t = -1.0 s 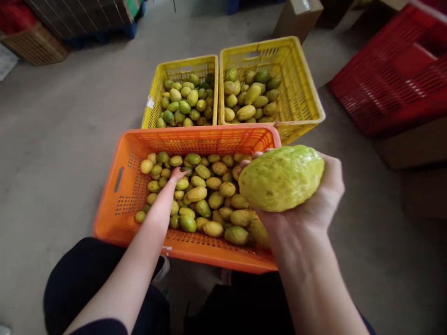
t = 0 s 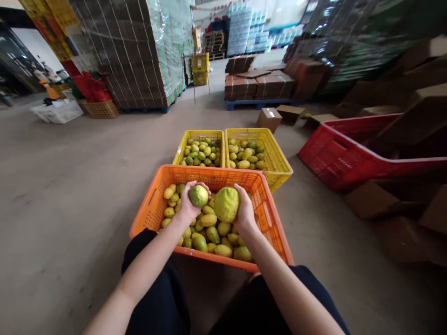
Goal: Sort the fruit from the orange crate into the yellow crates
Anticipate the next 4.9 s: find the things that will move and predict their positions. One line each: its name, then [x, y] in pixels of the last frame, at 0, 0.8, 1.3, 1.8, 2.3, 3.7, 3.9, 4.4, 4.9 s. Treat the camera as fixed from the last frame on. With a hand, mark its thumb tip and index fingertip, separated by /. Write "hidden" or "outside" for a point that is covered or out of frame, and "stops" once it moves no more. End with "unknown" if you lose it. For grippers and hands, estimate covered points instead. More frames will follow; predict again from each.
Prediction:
large bumpy yellow-green lemon: [226, 204] [220, 198] [219, 192] [210, 190] [202, 188] [200, 197] [201, 196] [199, 190] [202, 194]
small green lemon: [198, 195] [198, 197] [207, 205] [201, 200] [234, 188] [219, 200] [220, 198] [227, 192] [231, 196]
left hand: [196, 182]/[201, 184] [195, 183]/[202, 188] [206, 193]/[210, 190] unknown
right hand: [234, 183]/[227, 189] [234, 188]/[218, 187] [230, 179]/[221, 182] [193, 208]/[195, 189] [231, 186]/[232, 176] [229, 190]/[214, 192] [226, 186]/[214, 190] [230, 181]/[224, 181] [232, 184]/[228, 184]

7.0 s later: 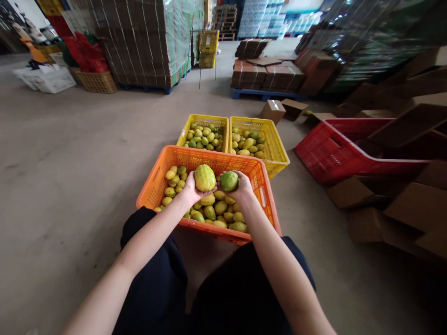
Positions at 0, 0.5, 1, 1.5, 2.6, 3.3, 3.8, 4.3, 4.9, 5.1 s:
large bumpy yellow-green lemon: [205, 178] [196, 167] [196, 162] [195, 166] [199, 165] [205, 175] [198, 185] [221, 166] stops
small green lemon: [229, 181] [225, 173] [230, 172] [228, 173] [224, 169] [211, 162] [203, 165] [192, 158] [201, 161] [202, 161]
left hand: [195, 171]/[208, 172] [190, 158]/[202, 160] [188, 152]/[202, 151] [191, 160]/[200, 157] [192, 153]/[201, 147] [202, 158]/[212, 154] [194, 155]/[207, 153] [181, 150]/[191, 148] [193, 150]/[199, 154] [195, 151]/[200, 156]
right hand: [231, 170]/[228, 169] [227, 165]/[223, 165] [232, 165]/[228, 164] [230, 165]/[227, 165] [224, 160]/[224, 158] [196, 185]/[205, 162] [191, 196]/[195, 172] [210, 174]/[221, 153] stops

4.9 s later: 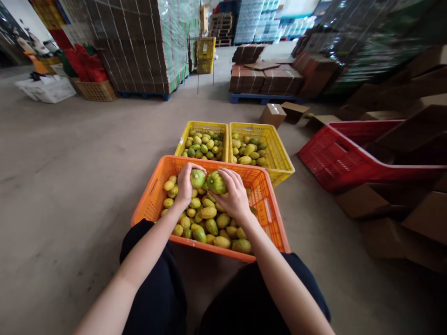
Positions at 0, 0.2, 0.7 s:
large bumpy yellow-green lemon: [217, 182] [218, 182] [235, 179]
right hand: [210, 189]/[217, 170] [210, 189]/[216, 171] [245, 169]/[230, 168]

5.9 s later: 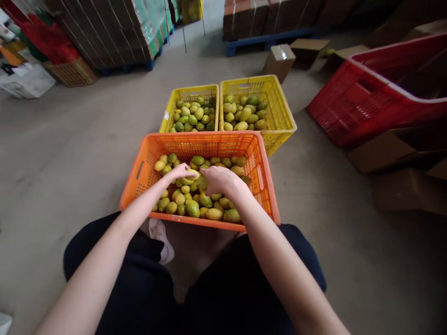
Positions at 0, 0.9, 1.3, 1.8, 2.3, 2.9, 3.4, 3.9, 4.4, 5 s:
large yellow lemon: [203, 182] [194, 159] [192, 165] [193, 164] [206, 159] [207, 163] [208, 160] [205, 157] [196, 168] [193, 173]
small yellow-green lemon: hidden [170, 163] [168, 167] [171, 165] [173, 156] [176, 158] [177, 155] [174, 157] [172, 168] [171, 171]
right hand: [208, 193]/[202, 177] [179, 170]/[191, 146] [175, 177]/[186, 154] [177, 173]/[188, 152] [207, 142]/[206, 144] [210, 154]/[203, 156] [211, 148]/[206, 152] [220, 138]/[204, 147] [202, 149]/[191, 161] [202, 156]/[188, 163]

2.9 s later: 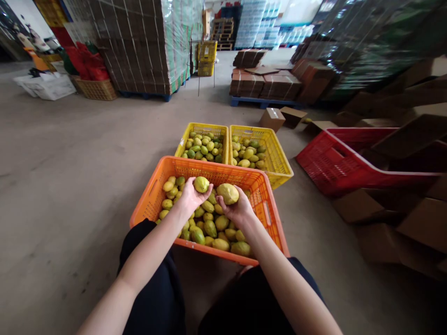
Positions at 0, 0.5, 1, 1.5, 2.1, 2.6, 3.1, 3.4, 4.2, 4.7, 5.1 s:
large yellow lemon: [228, 194] [230, 191] [230, 188] [229, 198] [229, 202] [226, 193] [226, 190] [226, 192] [226, 193] [228, 190] [220, 181]
small yellow-green lemon: [201, 184] [202, 182] [201, 183] [211, 195] [211, 198] [204, 184] [202, 180] [203, 180] [201, 179] [201, 185] [209, 194]
left hand: [198, 178]/[202, 176] [196, 173]/[201, 173] [192, 171]/[202, 172] [211, 178]/[219, 194] [213, 183]/[220, 199] [202, 174]/[206, 175] [199, 176]/[207, 172] [198, 172]/[207, 170] [200, 171]/[209, 166] [201, 172]/[204, 172] [209, 181]/[213, 183]
right hand: [231, 185]/[225, 186] [233, 180]/[229, 184] [246, 175]/[230, 179] [237, 182]/[224, 190] [241, 189]/[224, 192] [234, 179]/[224, 182] [231, 180]/[223, 181] [230, 182]/[225, 181] [231, 179]/[223, 180] [234, 178]/[229, 177] [205, 196]/[209, 179]

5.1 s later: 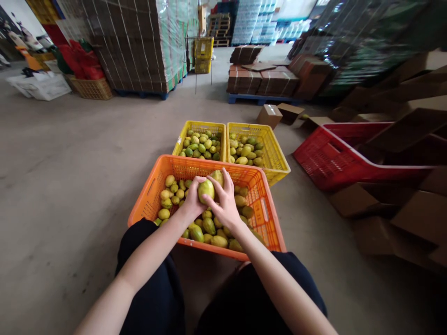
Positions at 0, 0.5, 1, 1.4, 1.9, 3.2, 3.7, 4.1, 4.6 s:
large yellow lemon: [217, 179] [208, 177] [202, 186] [210, 195] [203, 187] [169, 178] [179, 186] [194, 210] [256, 146]
small yellow-green lemon: [206, 192] [204, 203] [231, 196] [230, 201] [229, 190] [204, 169] hidden hidden hidden
left hand: [206, 179]/[210, 181] [193, 166]/[212, 169] [190, 167]/[210, 179] [202, 178]/[220, 189] [196, 171]/[210, 176] [164, 172]/[177, 169] [174, 177]/[182, 176] [195, 199]/[197, 197] [233, 151]/[235, 158]
right hand: [202, 194]/[206, 177] [200, 211]/[201, 196] [242, 177]/[224, 189] [235, 188]/[221, 195] [235, 174]/[225, 182] [210, 160]/[209, 173] [200, 215]/[204, 217] [199, 243]/[199, 235] [201, 232]/[199, 228]

